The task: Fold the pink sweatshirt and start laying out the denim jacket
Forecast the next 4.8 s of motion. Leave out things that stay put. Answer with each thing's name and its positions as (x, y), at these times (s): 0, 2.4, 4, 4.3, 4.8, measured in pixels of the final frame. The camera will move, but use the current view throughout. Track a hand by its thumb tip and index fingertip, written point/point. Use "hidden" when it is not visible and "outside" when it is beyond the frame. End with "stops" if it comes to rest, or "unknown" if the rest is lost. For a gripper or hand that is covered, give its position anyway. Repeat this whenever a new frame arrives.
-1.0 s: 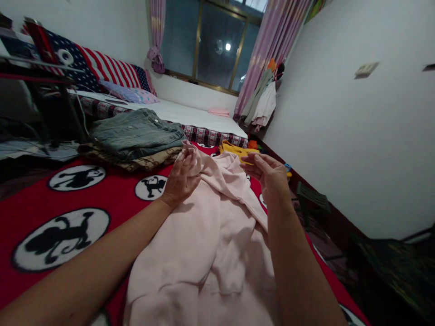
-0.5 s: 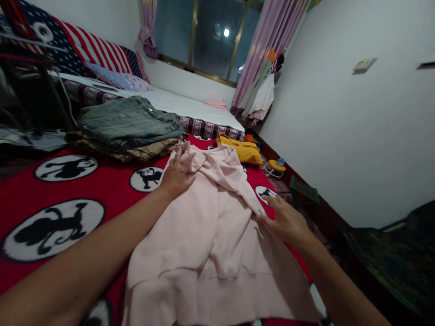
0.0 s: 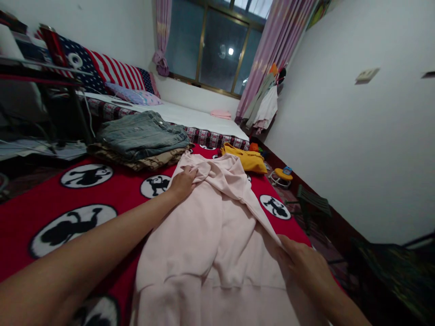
pink sweatshirt: (214, 226) (205, 216) (204, 234) (203, 233) (200, 233)
left hand: (195, 181)/(199, 171) (205, 195)/(204, 182) (210, 200)/(216, 194) (214, 209)/(222, 204) (213, 208)/(217, 211)
right hand: (280, 247)/(276, 249) (218, 167)/(223, 158) outside (239, 317)/(227, 293) (236, 285)/(234, 290)

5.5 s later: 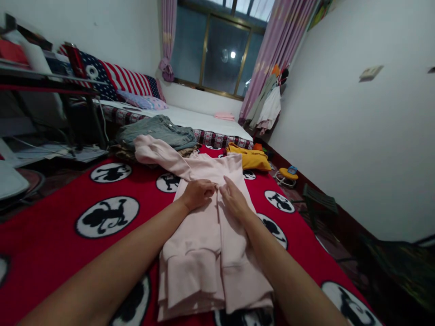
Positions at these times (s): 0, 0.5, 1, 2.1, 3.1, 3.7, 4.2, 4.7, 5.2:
pink sweatshirt: (211, 216) (204, 211) (209, 211) (213, 208) (215, 211) (218, 211) (221, 207) (223, 201) (220, 197)
left hand: (209, 192)/(213, 195) (152, 147)/(137, 138) (160, 121)/(160, 117) (209, 197)/(215, 189) (234, 223)/(229, 225) (219, 195)/(223, 186) (214, 199)/(218, 194) (213, 197)/(217, 196) (210, 194)/(213, 186)
right hand: (220, 189)/(221, 178) (214, 199)/(214, 187) (219, 192)/(218, 186) (227, 192)/(227, 184) (235, 193)/(232, 182) (240, 200)/(235, 196) (246, 165)/(249, 163) (239, 157)/(241, 156) (228, 154)/(230, 152)

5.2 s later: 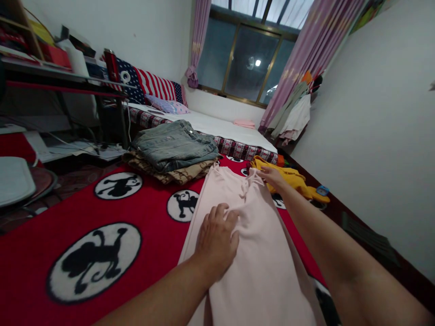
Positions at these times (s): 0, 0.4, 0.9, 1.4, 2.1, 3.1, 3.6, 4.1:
pink sweatshirt: (246, 234) (242, 241) (245, 266) (249, 275) (264, 199) (245, 207) stops
left hand: (236, 233)/(240, 221) (232, 228)/(238, 218) (232, 227)/(236, 219) (157, 304)/(206, 281) unknown
right hand: (256, 173)/(258, 169) (247, 188)/(249, 178) (280, 259)/(269, 236) outside/(298, 318) (312, 217)/(306, 207) (265, 189)/(266, 182) unknown

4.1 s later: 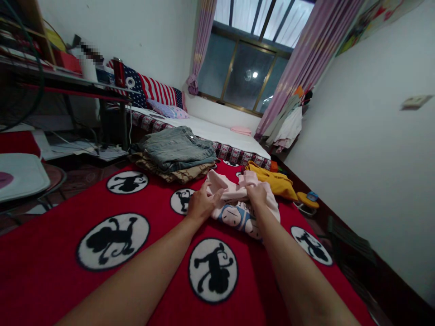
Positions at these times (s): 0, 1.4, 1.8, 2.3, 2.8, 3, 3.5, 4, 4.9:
pink sweatshirt: (238, 202) (238, 200) (235, 232) (233, 235) (233, 231) (234, 231) (235, 235) stops
left hand: (221, 191)/(212, 184) (208, 196)/(205, 196) (192, 222)/(194, 217) (240, 217)/(238, 199) (230, 213)/(227, 199) (231, 213)/(230, 204) (239, 226)/(265, 216) (236, 227)/(255, 217) (237, 227)/(255, 217)
right hand: (247, 184)/(248, 183) (266, 219)/(271, 214) (281, 261)/(278, 256) (247, 214)/(251, 200) (275, 219)/(272, 213) (274, 220)/(278, 227) (257, 221)/(253, 217) (277, 222)/(274, 214) (281, 219)/(285, 211)

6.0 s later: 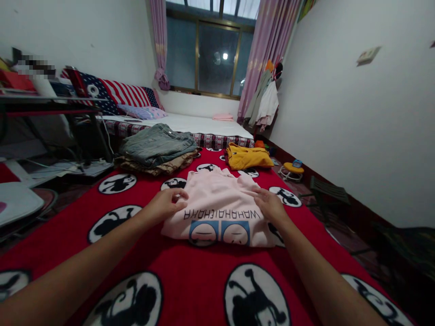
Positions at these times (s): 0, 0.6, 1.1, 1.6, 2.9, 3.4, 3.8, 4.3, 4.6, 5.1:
pink sweatshirt: (217, 205) (217, 198) (216, 199) (219, 200) (218, 198) (226, 158) (242, 155) (251, 154) (250, 154) (248, 153)
left hand: (187, 203)/(188, 199) (190, 183)/(188, 172) (206, 201)/(207, 188) (206, 193)/(207, 179) (184, 180)/(187, 177) (178, 175)/(179, 174) (184, 177)/(184, 176) (189, 180)/(190, 181) (190, 181)/(192, 182) (190, 185)/(194, 183)
right hand: (257, 197)/(252, 189) (246, 186)/(247, 176) (235, 217)/(233, 203) (246, 188)/(242, 183) (214, 227)/(206, 207) (225, 143)/(223, 144) unknown

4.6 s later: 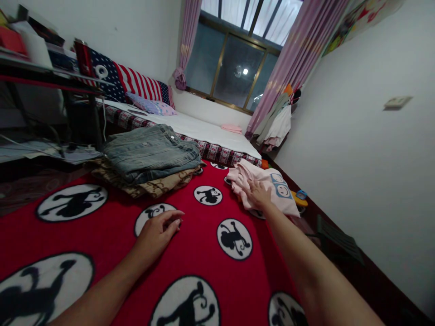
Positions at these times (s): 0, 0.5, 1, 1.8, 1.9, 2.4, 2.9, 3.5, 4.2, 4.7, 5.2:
pink sweatshirt: (265, 186) (263, 185) (261, 185) (259, 185) (261, 185) (261, 183) (257, 182) (257, 175) (258, 178) (254, 179) (254, 179)
left hand: (181, 219)/(184, 216) (180, 223)/(187, 219) (181, 223)/(187, 225) stops

